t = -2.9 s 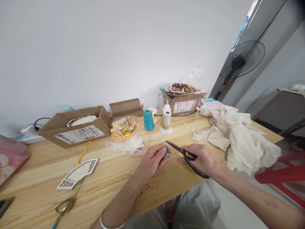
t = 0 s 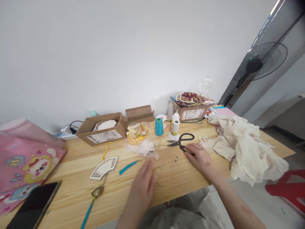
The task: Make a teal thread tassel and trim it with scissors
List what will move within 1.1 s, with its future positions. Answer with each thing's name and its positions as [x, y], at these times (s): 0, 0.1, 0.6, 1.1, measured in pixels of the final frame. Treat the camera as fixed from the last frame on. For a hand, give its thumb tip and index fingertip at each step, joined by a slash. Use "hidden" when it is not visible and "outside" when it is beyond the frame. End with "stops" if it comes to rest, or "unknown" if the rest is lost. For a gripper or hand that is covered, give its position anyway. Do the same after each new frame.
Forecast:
black scissors: [181, 142] [182, 143] [198, 141] [245, 140]
left hand: [153, 176]/[153, 163] [165, 184]/[162, 167] [183, 173]/[174, 157] [204, 139]/[199, 133]
right hand: [189, 151]/[185, 148] [191, 149]/[185, 143] [205, 145]/[199, 137] [240, 149]/[242, 140]

